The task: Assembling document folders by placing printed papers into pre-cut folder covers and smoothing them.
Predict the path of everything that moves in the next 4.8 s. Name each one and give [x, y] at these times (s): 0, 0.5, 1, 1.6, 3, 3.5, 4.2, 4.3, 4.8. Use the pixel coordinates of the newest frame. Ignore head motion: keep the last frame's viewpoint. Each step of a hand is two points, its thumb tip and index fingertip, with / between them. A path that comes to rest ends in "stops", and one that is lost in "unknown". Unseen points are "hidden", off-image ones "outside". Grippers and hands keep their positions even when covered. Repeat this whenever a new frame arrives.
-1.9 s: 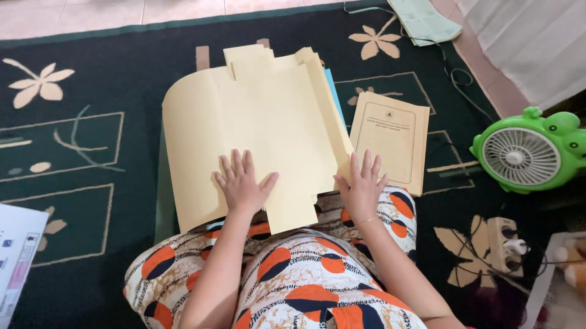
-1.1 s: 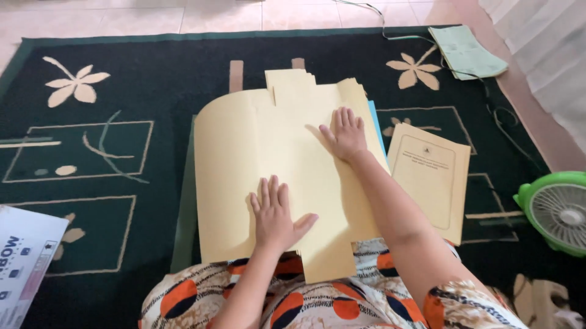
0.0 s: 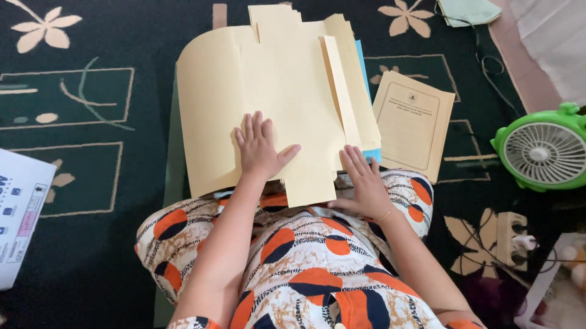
yellow pre-cut document folder: [275, 108] [275, 107] [270, 99] [266, 106] [273, 110] [270, 113] [269, 100] [271, 101] [260, 100]
left hand: [295, 147]/[269, 122] [277, 125]/[271, 111] [278, 130]/[273, 111] [281, 138]/[271, 115] [246, 134]/[234, 121] [207, 136]/[201, 153] [269, 124]/[230, 119] [255, 123]/[223, 121] [221, 133]/[144, 123]
right hand: [325, 205]/[341, 150] [324, 146]/[341, 124] [286, 126]/[288, 105] [278, 57]/[295, 21] [330, 110]/[337, 97] [319, 129]/[335, 112] [326, 132]/[332, 108] [324, 132]/[332, 108] [318, 128]/[332, 107]

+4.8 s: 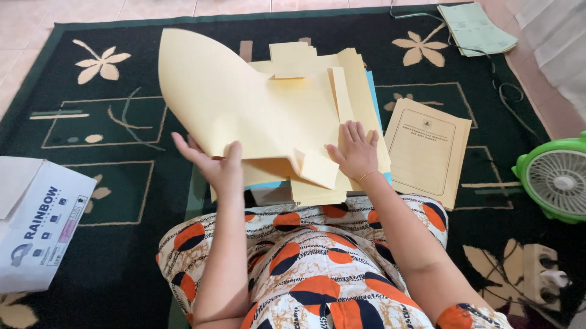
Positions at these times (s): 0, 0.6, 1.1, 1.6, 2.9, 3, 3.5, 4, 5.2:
yellow pre-cut document folder: [275, 117] [301, 128] [307, 128] stops
left hand: [238, 144]/[175, 134] [310, 178]/[301, 138] [310, 164]/[293, 139] [311, 165]/[295, 141] [298, 150]/[294, 138] [297, 149]/[293, 137] [306, 145]/[292, 127] stops
right hand: [329, 144]/[343, 126] [354, 134]/[357, 118] [346, 138]/[347, 123] [306, 119]/[316, 104] [311, 161]/[320, 142] [309, 160]/[318, 140] [309, 89]/[316, 76] [319, 92]/[340, 85] [306, 104]/[312, 91]

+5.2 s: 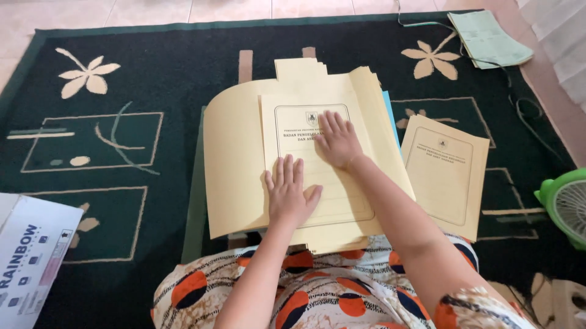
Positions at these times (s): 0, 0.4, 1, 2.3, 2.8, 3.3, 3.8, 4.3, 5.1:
left hand: [320, 186]/[300, 161] [320, 185]/[300, 162] [318, 184]/[298, 161] [311, 186]/[301, 164] [310, 184]/[300, 162] [308, 181]/[298, 159] [319, 140]/[303, 120] [294, 127]/[273, 110] [335, 210]/[318, 184]
right hand: [316, 134]/[322, 117] [325, 107]/[341, 97] [344, 190]/[356, 168] [326, 114]/[346, 102] [340, 178]/[358, 156] [321, 197]/[328, 173] [337, 175]/[349, 154] [336, 173]/[349, 152] [337, 170]/[349, 150]

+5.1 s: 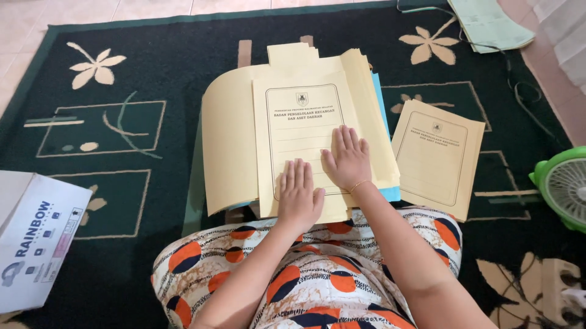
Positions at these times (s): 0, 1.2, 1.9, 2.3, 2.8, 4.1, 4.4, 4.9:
left hand: [321, 185]/[306, 163] [279, 114]/[260, 99] [305, 193]/[288, 170] [311, 147]/[299, 127] [284, 98]/[271, 83] [311, 147]/[301, 128] [300, 108]/[293, 92] [274, 112]/[259, 98]

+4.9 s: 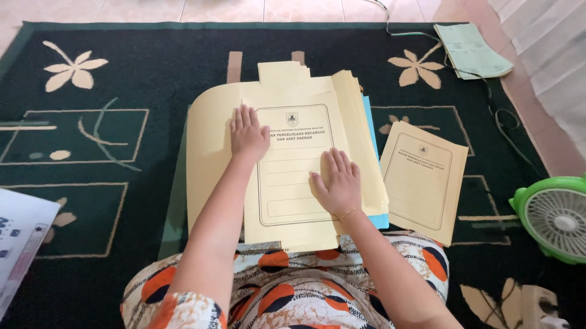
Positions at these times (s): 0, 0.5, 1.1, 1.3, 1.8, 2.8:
yellow pre-cut document folder: [296, 162] [295, 159] [295, 159] [296, 161] [298, 161] [297, 176]
left hand: [266, 127]/[251, 111] [271, 206]/[258, 183] [298, 157]/[289, 136] [291, 126]/[283, 108] [268, 127]/[248, 114] [248, 246]/[238, 229]
right hand: [313, 174]/[327, 155] [312, 171]/[327, 152] [314, 173]/[328, 154] [313, 174]/[327, 156] [313, 175]/[328, 156] [353, 227]/[363, 216]

